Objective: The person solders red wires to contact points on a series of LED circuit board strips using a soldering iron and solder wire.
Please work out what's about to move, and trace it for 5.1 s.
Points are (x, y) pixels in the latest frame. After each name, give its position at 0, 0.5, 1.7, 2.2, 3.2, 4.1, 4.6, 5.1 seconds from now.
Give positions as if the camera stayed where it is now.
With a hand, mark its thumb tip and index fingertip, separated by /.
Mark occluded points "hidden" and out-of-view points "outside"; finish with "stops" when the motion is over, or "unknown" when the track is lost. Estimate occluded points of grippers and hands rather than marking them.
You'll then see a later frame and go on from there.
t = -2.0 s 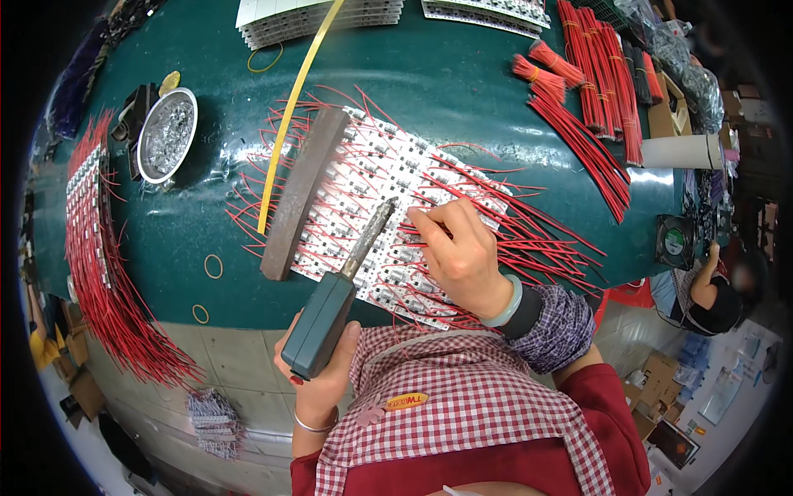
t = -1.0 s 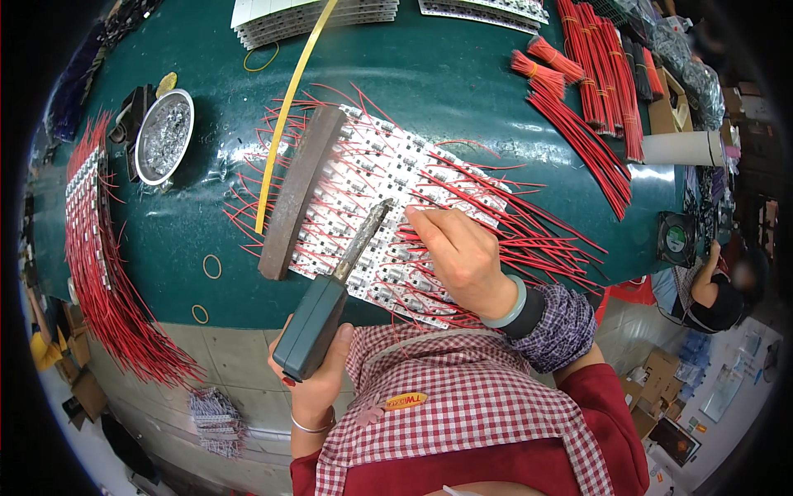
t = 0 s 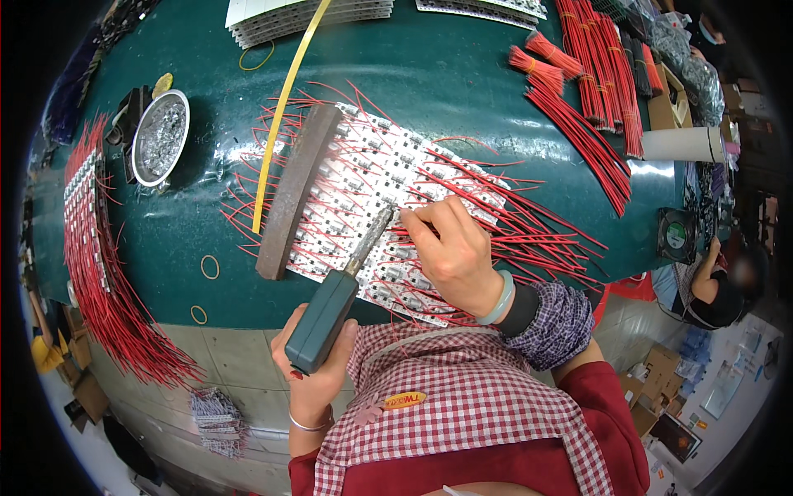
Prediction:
dark green soldering gun: (332, 301) (328, 305) (333, 307) (320, 315) (335, 304) (282, 320) (308, 319) (323, 318)
left hand: (349, 324)/(335, 313) (347, 326)/(334, 318) (348, 332)/(333, 323) (343, 334)/(324, 318) (352, 325)/(338, 317) (324, 349)/(290, 306) (339, 343)/(310, 313) (341, 337)/(326, 322)
right hand: (419, 238)/(410, 213) (420, 238)/(410, 213) (416, 240)/(411, 218) (420, 240)/(412, 213) (418, 234)/(405, 214) (419, 240)/(410, 211) (427, 243)/(405, 223) (418, 247)/(402, 228)

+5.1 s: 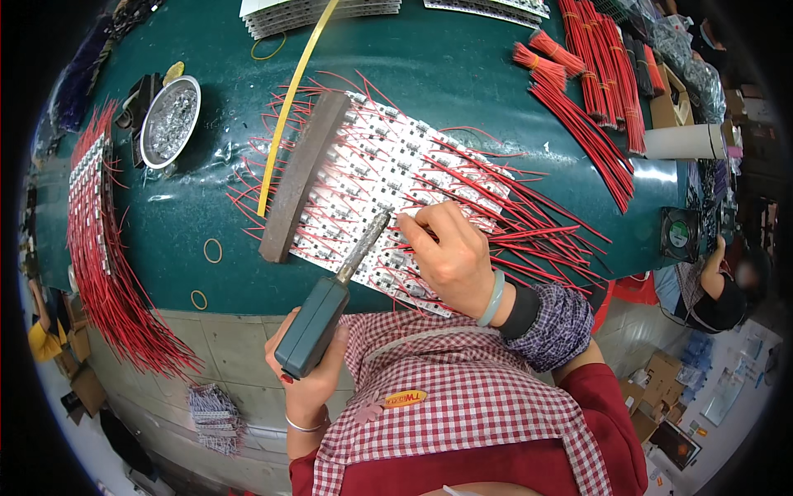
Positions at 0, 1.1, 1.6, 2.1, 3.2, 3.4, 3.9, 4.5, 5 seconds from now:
dark green soldering gun: (322, 308) (318, 315) (330, 305) (297, 319) (334, 312) (323, 317) (155, 427) (291, 336) (315, 328)
left hand: (341, 328)/(325, 312) (335, 334)/(321, 319) (337, 325)/(329, 315) (323, 338)/(301, 310) (340, 332)/(332, 324) (336, 336)/(326, 324) (205, 422)/(165, 398) (319, 355)/(290, 327) (338, 347)/(320, 329)
right hand: (421, 238)/(404, 217) (418, 241)/(404, 216) (419, 244)/(403, 216) (416, 244)/(409, 222) (414, 248)/(407, 226) (412, 249)/(406, 228) (426, 238)/(404, 219) (413, 256)/(396, 233) (414, 256)/(398, 231)

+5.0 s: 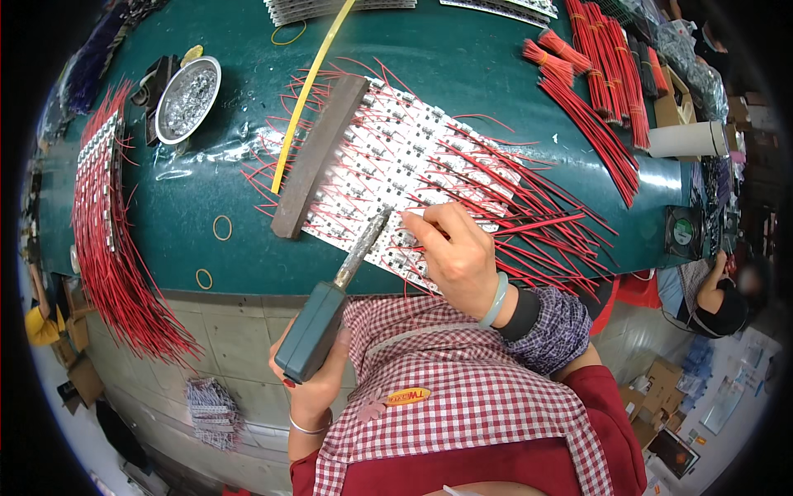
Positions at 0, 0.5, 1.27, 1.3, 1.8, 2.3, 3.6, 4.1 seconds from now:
dark green soldering gun: (321, 312) (307, 313) (328, 307) (328, 308) (334, 309) stops
left hand: (344, 332)/(327, 314) (336, 336)/(315, 308) (344, 331)/(333, 317) (344, 331)/(334, 318) (341, 331)/(335, 323) stops

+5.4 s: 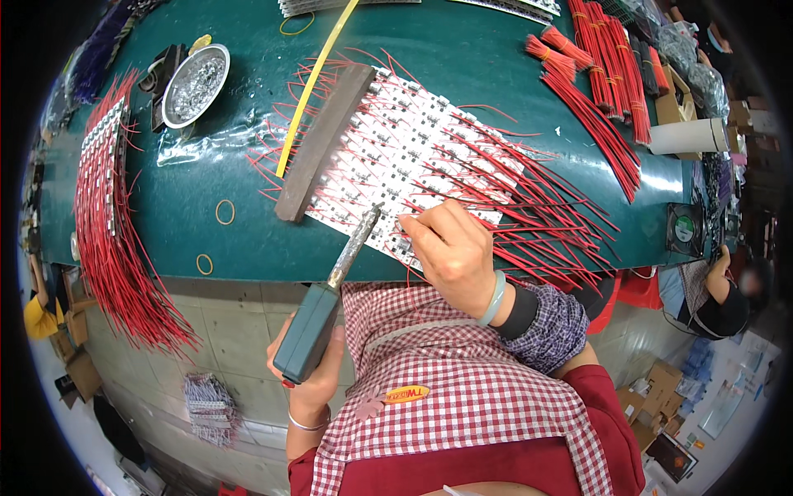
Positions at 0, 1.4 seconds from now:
right hand: (417, 233)/(406, 218) (412, 249)/(404, 224)

